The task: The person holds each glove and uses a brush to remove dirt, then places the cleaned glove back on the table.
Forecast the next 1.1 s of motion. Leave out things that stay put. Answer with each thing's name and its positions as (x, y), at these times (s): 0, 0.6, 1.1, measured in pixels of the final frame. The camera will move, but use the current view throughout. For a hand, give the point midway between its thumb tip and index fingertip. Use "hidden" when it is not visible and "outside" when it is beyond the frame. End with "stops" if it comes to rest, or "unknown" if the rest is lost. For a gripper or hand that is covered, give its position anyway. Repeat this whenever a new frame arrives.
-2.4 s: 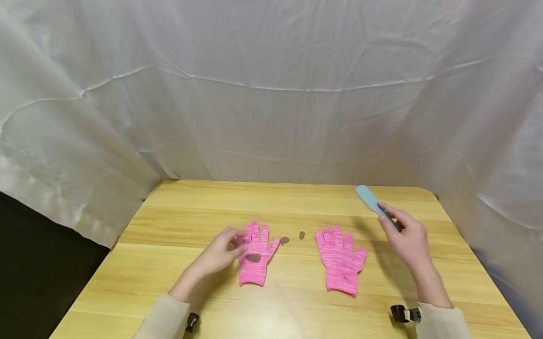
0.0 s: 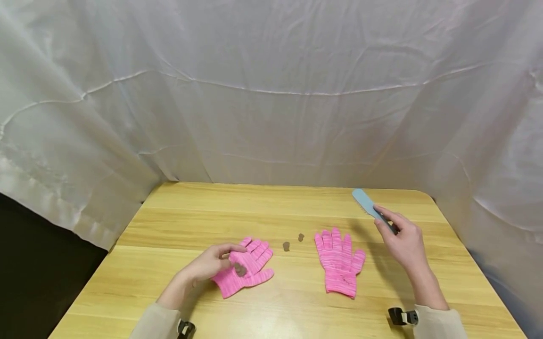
pink knit glove: (244, 267) (246, 253) (260, 215)
light blue brush with dark handle: (374, 211) (369, 211) (350, 201)
large brown dirt clump: (240, 269) (243, 247) (256, 210)
left hand: (242, 257) (240, 241) (252, 210)
right hand: (378, 214) (371, 213) (352, 206)

